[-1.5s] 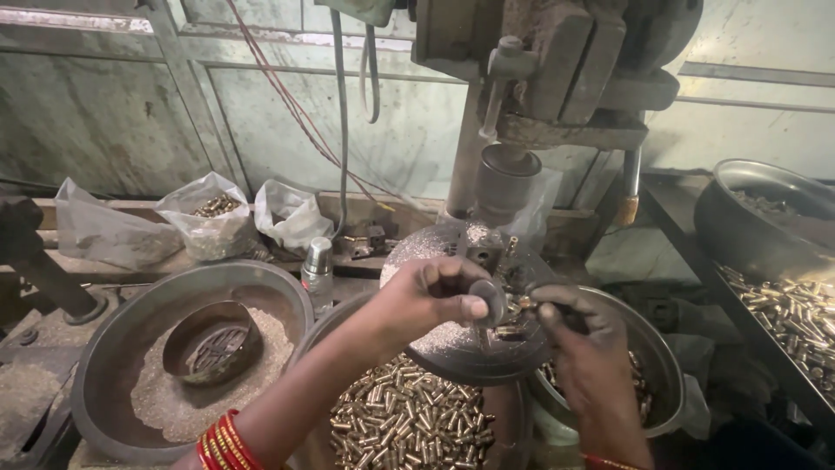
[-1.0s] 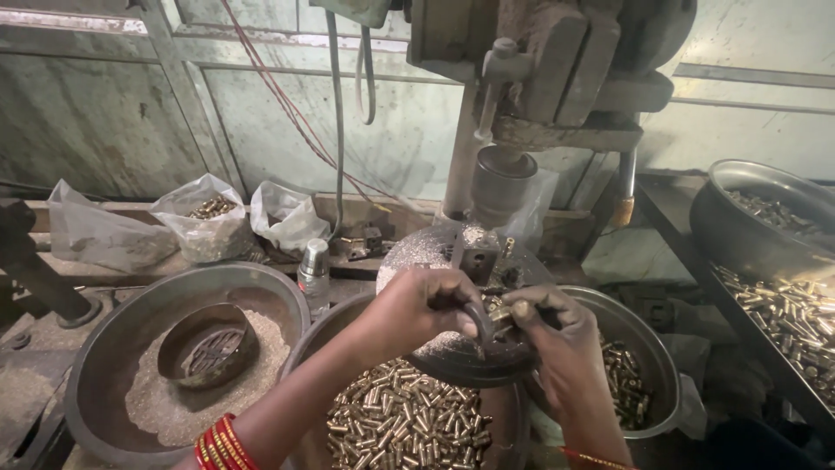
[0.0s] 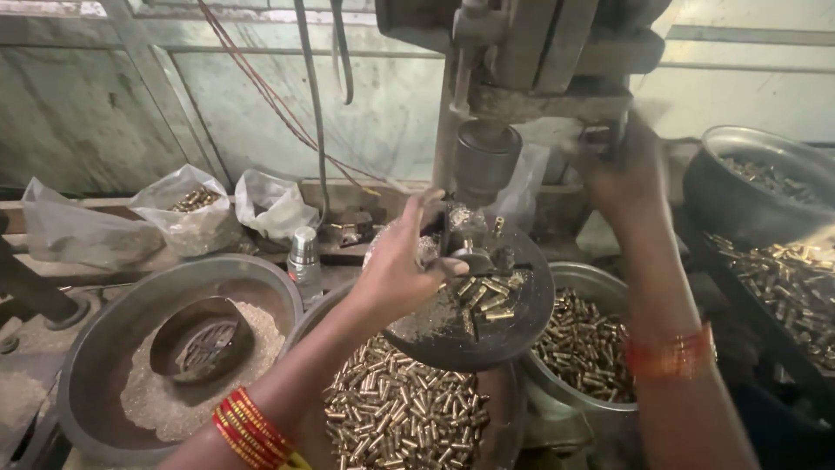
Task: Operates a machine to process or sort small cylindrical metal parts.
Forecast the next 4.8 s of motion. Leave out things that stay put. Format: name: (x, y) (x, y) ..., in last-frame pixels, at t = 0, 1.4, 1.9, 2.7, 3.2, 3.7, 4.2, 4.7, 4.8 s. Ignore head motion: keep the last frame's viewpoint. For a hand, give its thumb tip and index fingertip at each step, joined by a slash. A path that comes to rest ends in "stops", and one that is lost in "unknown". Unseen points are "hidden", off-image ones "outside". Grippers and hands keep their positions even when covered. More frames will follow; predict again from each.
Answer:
round metal disc tool with stem: (467, 260) (461, 269) (430, 278) (454, 276) (465, 271) stops
drill press feed lever with orange tip: (618, 163) (618, 163) (618, 163) (618, 163) (618, 163) (582, 146) (594, 156) (610, 169) (610, 169)
small brass cylinder: hidden hidden (569, 268) (466, 254) hidden hidden hidden hidden hidden
left hand: (465, 268)/(438, 189) (468, 281)/(477, 259) (437, 288)/(445, 267) (452, 290)/(453, 267) (454, 279)/(453, 240) (450, 281)/(436, 206) (449, 281)/(427, 228) (463, 287)/(477, 256) (459, 287)/(477, 256)
right hand: (576, 144)/(595, 115) (525, 334)/(521, 326) (577, 273)/(584, 261) (507, 280)/(507, 258) (514, 290)/(506, 276) (570, 143)/(564, 123) (563, 134)/(577, 114) (531, 315)/(526, 316) (531, 309)/(521, 314)

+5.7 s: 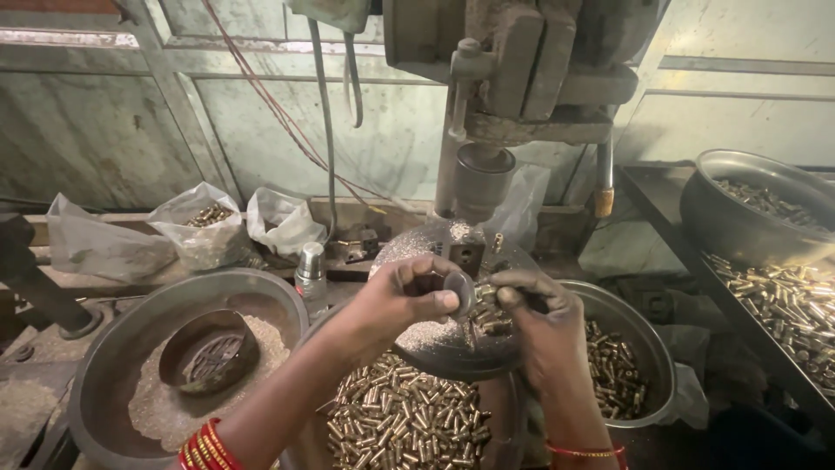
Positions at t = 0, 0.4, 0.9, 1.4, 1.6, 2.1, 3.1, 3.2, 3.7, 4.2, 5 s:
round metal disc tool with stem: (457, 292) (456, 281) (469, 276) (477, 294) (473, 283) (471, 275) (461, 309) (460, 311) (426, 291) (425, 287) (453, 284)
small brass cylinder: (487, 291) (465, 261) hidden hidden hidden hidden hidden hidden hidden hidden hidden
small brass cylinder: hidden hidden hidden hidden hidden hidden (490, 295) (481, 301) (461, 258) stops
left hand: (455, 301)/(462, 286) (457, 293)/(457, 274) (447, 276)/(439, 214) (465, 301)/(447, 237) (472, 289)/(447, 235) (474, 286)/(479, 258) (458, 319)/(464, 303) (458, 319)/(463, 300) (412, 297)/(423, 280) (407, 291)/(421, 276) (444, 292)/(456, 274)
right hand: (496, 296)/(497, 283) (504, 285)/(503, 263) (537, 263)/(556, 235) (568, 136)/(576, 107) (563, 139)/(572, 113) (536, 325)/(539, 327) (504, 295)/(503, 285) (490, 298)/(488, 289) (457, 263)/(468, 265) (457, 260)/(475, 278) (482, 296)/(485, 280)

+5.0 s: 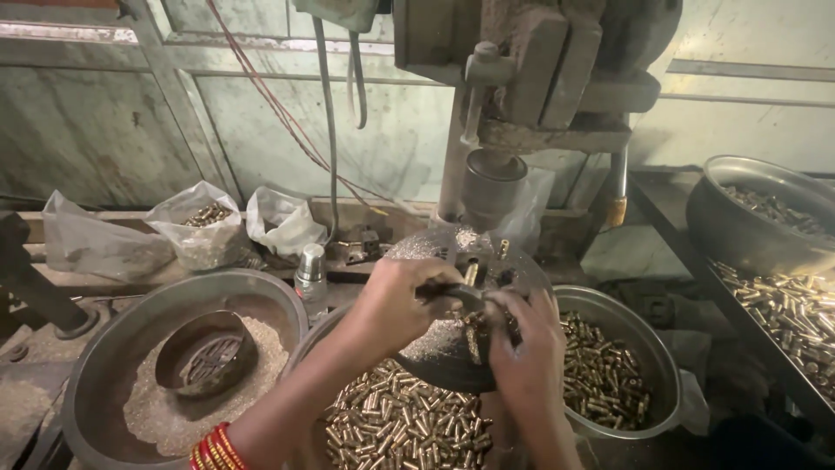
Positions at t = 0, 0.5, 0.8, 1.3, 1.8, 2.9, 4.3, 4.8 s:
round metal disc tool with stem: (461, 295) (474, 282) (475, 283) (481, 295) (477, 282) (463, 304) (475, 296) (471, 294)
drill press feed lever with orange tip: (618, 185) (618, 185) (618, 185) (618, 185) (618, 185) (618, 185) (618, 185) (586, 174)
left hand: (451, 303)/(463, 285) (465, 293)/(463, 260) (461, 290)/(448, 216) (473, 298)/(453, 229) (479, 293)/(486, 268) (461, 317)/(470, 294) (456, 301)/(477, 275) (461, 299)/(446, 226)
right hand: (491, 308)/(493, 291) (507, 313)/(511, 296) (573, 186)/(609, 147) (576, 146)/(587, 124) (550, 327)/(552, 326) (517, 302)/(517, 285) (511, 306)/(504, 290) (567, 167)/(575, 148)

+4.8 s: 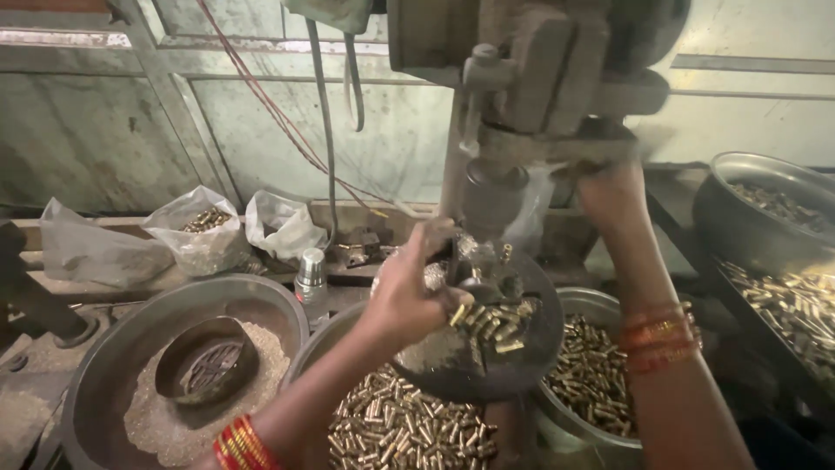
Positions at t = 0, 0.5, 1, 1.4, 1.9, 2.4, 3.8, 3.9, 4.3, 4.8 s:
round metal disc tool with stem: (478, 292) (480, 296) (473, 279) (445, 290) (458, 289) (459, 291) (465, 282) (471, 277) (472, 273) (476, 292)
drill press feed lever with orange tip: (594, 167) (601, 168) (613, 169) stops
small brass cylinder: hidden hidden hidden hidden (516, 290) (502, 294) (470, 260) hidden hidden hidden
left hand: (467, 298)/(450, 224) (465, 302)/(441, 249) (475, 291)/(484, 264) (451, 305)/(457, 282) (458, 302)/(465, 282) (456, 293)/(465, 297) (461, 289)/(469, 262) (464, 288)/(472, 262) (466, 281)/(443, 212) (457, 293)/(457, 226)
right hand: (573, 160)/(580, 142) (574, 136)/(572, 122) (529, 354)/(526, 336) (560, 336)/(558, 329) (530, 301)/(529, 275) (518, 305)/(506, 266) (495, 301)/(496, 282) (497, 302)/(498, 283) (530, 280)/(560, 257) (569, 125)/(581, 95)

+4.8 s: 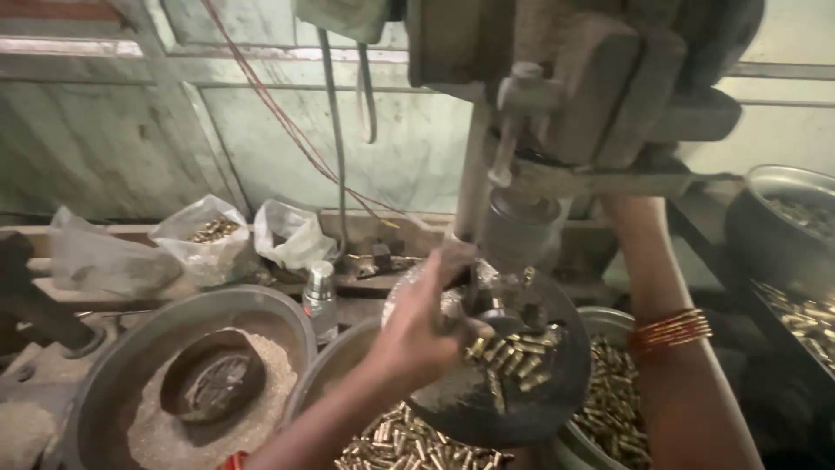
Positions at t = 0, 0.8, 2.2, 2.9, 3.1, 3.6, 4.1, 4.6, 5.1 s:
round metal disc tool with stem: (496, 324) (491, 304) (453, 320) (464, 318) (473, 310) (484, 298) (490, 327) (481, 296) (483, 307)
small brass cylinder: hidden hidden (488, 314) (479, 294) hidden hidden hidden hidden hidden
left hand: (476, 324)/(477, 252) (491, 315)/(497, 288) (452, 331)/(460, 310) (465, 328)/(460, 309) (471, 320)/(474, 295) (468, 306)/(452, 235) (467, 325)/(460, 256) (479, 310)/(490, 283) (487, 318)/(494, 291)
right hand: (593, 143)/(606, 112) (548, 340)/(544, 336) (504, 311)/(498, 297) (513, 313)/(513, 290) (526, 316)/(523, 298) (580, 258)/(641, 218) (573, 154)/(582, 126) (564, 291)/(562, 277) (542, 347)/(540, 339)

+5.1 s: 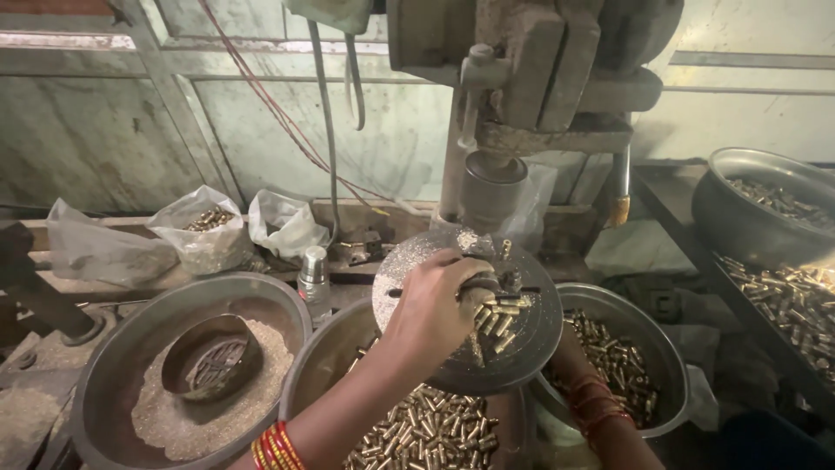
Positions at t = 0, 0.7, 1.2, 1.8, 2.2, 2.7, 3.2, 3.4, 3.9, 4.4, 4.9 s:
round metal disc tool with stem: (479, 283) (446, 298) (458, 306) (469, 283) (474, 292) (466, 284) (438, 302) (412, 289) (415, 316) (402, 319) (402, 328)
small brass cylinder: hidden (506, 295) (484, 296) hidden hidden hidden hidden hidden hidden hidden hidden
handful of brass cylinders: (498, 319) (498, 319) (498, 319) (498, 319) (498, 319) (498, 319) (498, 319) (498, 319) (440, 319) (425, 323) (424, 333)
left hand: (482, 294)/(489, 267) (445, 310)/(455, 289) (456, 313)/(454, 299) (453, 287)/(440, 227) (455, 297)/(448, 230) (460, 299)/(464, 264) (438, 312)/(445, 285) (420, 299)/(424, 284) (407, 329)/(425, 308) (401, 331)/(417, 312) (398, 335)/(418, 319)
right hand: (534, 330)/(532, 323) (521, 298)/(522, 284) (494, 296)/(492, 281) (527, 291)/(532, 273) (570, 147)/(567, 136) (565, 160)/(570, 158) (548, 299)/(547, 271) (509, 307)/(498, 281) (476, 312)/(462, 282) (455, 308)/(439, 282) (458, 310)/(439, 286)

